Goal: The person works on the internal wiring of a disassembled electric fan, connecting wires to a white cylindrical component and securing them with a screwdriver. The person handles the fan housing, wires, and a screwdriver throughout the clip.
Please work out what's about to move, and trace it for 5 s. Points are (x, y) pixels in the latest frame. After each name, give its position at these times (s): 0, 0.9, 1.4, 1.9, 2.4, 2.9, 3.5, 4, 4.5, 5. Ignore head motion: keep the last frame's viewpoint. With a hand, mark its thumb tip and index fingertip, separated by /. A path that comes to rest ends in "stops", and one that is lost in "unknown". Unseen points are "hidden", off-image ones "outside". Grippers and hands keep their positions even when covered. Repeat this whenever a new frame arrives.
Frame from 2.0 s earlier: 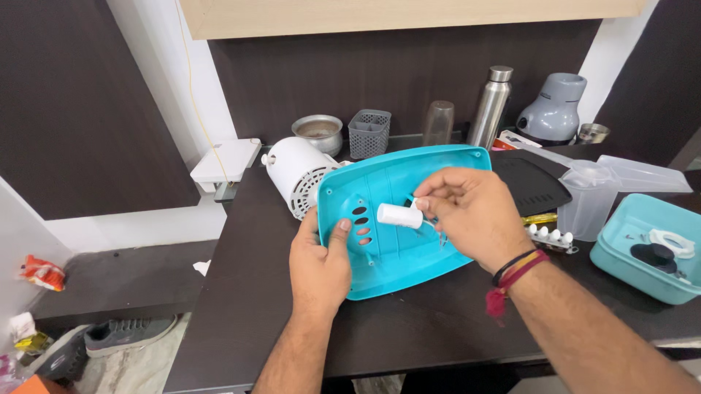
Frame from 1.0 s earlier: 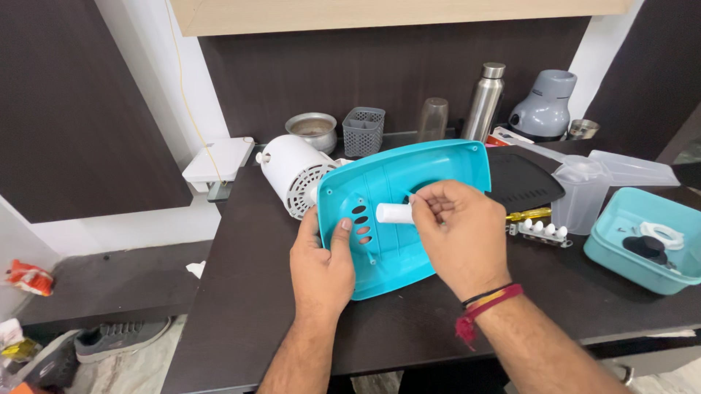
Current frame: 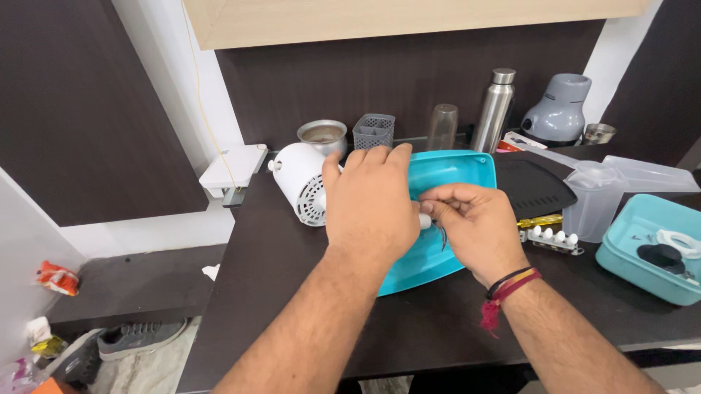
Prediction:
left hand: (416, 205)/(404, 147) (408, 204)/(402, 155) (412, 195)/(409, 143) (411, 240)/(407, 209) (415, 235)/(409, 213) (411, 230)/(406, 213) (417, 234)/(407, 216) (350, 227)/(305, 196) (352, 224)/(343, 201) (353, 225)/(344, 200)
right hand: (429, 205)/(420, 201) (424, 213)/(418, 206) (420, 203)/(424, 199) (425, 205)/(429, 202) (423, 202)/(429, 192) (422, 204)/(422, 196) (429, 208)/(426, 203) (435, 210)/(433, 208) (442, 196)/(440, 200) (439, 193)/(438, 199)

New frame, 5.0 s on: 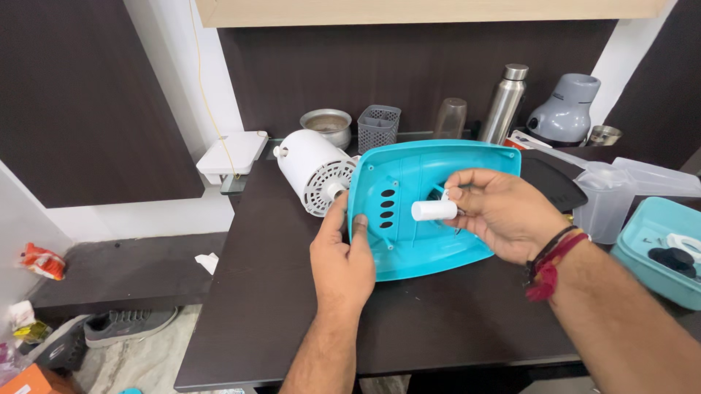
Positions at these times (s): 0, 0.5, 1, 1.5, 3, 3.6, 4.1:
yellow-handled screwdriver: (567, 217) (567, 217) (567, 217) (567, 217) (567, 217) (549, 226) (590, 192)
left hand: (362, 218)/(353, 192) (362, 218)/(350, 192) (367, 222)/(335, 176) (422, 190)/(418, 152) (420, 198)/(415, 143) (427, 202)/(418, 141) (429, 201)/(419, 140)
right hand: (451, 188)/(449, 194) (443, 186)/(441, 191) (438, 192)/(425, 199) (443, 186)/(431, 180) (549, 205)/(546, 204) (550, 229)/(540, 222) (579, 206)/(578, 203)

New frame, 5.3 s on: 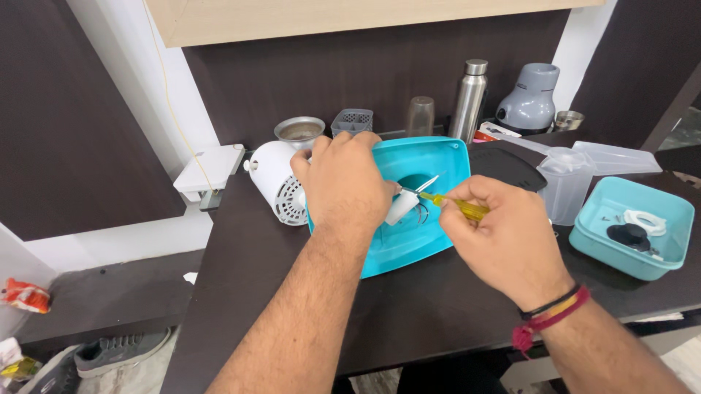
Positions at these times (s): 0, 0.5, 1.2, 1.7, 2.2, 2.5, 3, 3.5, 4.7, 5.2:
yellow-handled screwdriver: (447, 202) (439, 204) (441, 198) (428, 198) (430, 196) (434, 194) (424, 190) (428, 192) (429, 211) (430, 217)
left hand: (393, 194)/(377, 141) (389, 192)/(376, 144) (391, 189)/(376, 145) (389, 187)/(376, 147) (369, 179)/(374, 146) (373, 181)/(373, 146) (390, 184)/(375, 144) (389, 183)/(373, 147) (356, 166)/(381, 148) (357, 169)/(381, 150)
right hand: (449, 207)/(449, 207) (440, 209)/(443, 208) (441, 207)/(445, 204) (427, 209)/(438, 189) (426, 206)/(433, 189) (427, 192)/(440, 193) (432, 190)/(448, 198) (428, 205)/(437, 197) (435, 210)/(445, 205) (441, 203)/(440, 195)

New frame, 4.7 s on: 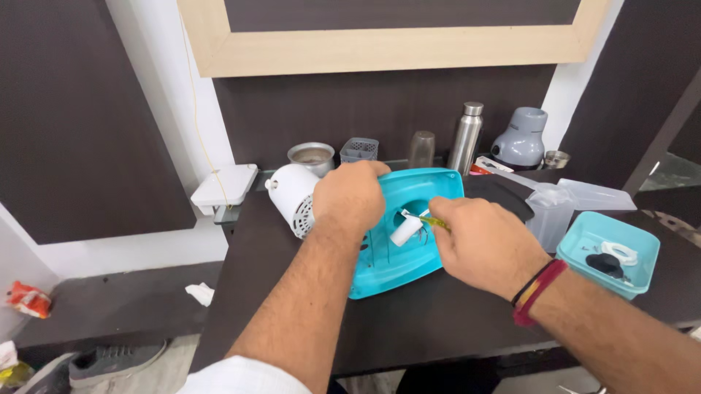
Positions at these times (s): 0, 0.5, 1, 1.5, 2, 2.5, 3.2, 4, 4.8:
left hand: (367, 189)/(388, 175) (367, 192)/(388, 177) (365, 194)/(387, 177) (368, 191)/(388, 177) (368, 191)/(386, 178) (368, 194)/(386, 177) (368, 197)/(385, 177) (390, 215)/(385, 178) (400, 222)/(386, 177)
right hand: (435, 230)/(443, 226) (440, 224)/(439, 218) (432, 219)/(438, 214) (426, 222)/(437, 219) (424, 225)/(434, 221) (431, 222)/(449, 230) (428, 230)/(434, 241) (428, 222)/(431, 236) (434, 224)/(439, 233)

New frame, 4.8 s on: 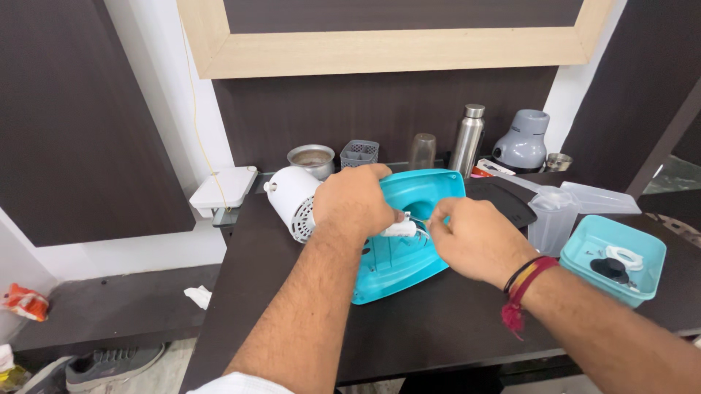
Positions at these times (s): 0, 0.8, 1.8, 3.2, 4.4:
white cylindrical capacitor with wires: (400, 228) (404, 231) (408, 232) (417, 222) (416, 225)
yellow-handled screwdriver: (427, 222) (441, 227) (439, 226) (446, 221) (446, 222)
left hand: (401, 222)/(387, 177) (394, 237)/(386, 184) (389, 233)/(378, 188) (411, 233)/(412, 169) (404, 213)/(404, 195)
right hand: (435, 224)/(440, 233) (433, 231)/(428, 223) (428, 233)/(424, 220) (433, 222)/(446, 217) (441, 231)/(440, 223)

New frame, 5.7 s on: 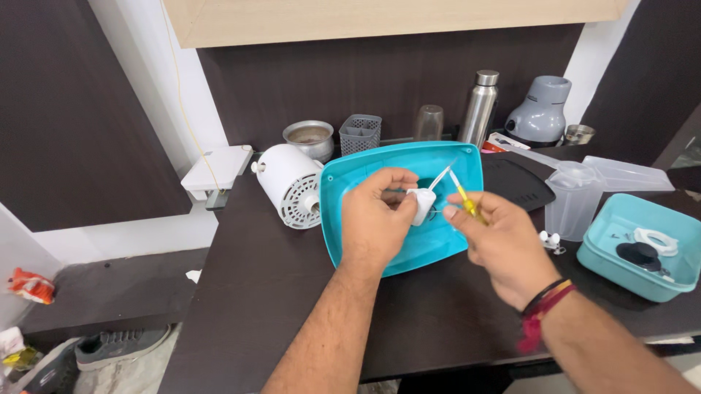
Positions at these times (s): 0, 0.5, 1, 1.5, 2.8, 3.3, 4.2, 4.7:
white cylindrical capacitor with wires: (422, 205) (422, 207) (426, 207) (427, 207) (427, 201) (427, 201) (436, 216) (422, 230)
yellow-handled screwdriver: (467, 199) (468, 200) (457, 224) (461, 220) (464, 211) (494, 208) (457, 223) (476, 238)
left hand: (412, 197)/(415, 178) (414, 199)/(416, 180) (414, 199)/(419, 184) (418, 198)/(421, 187) (420, 198)/(420, 188) (416, 201)/(420, 194) (422, 213)/(427, 191) (414, 228)/(412, 213)
right hand: (449, 212)/(446, 204) (469, 212)/(459, 204) (458, 229)/(459, 225) (460, 224)/(463, 215) (460, 217)/(455, 208) (500, 208)/(483, 197) (453, 232)/(446, 207) (449, 243)/(447, 226)

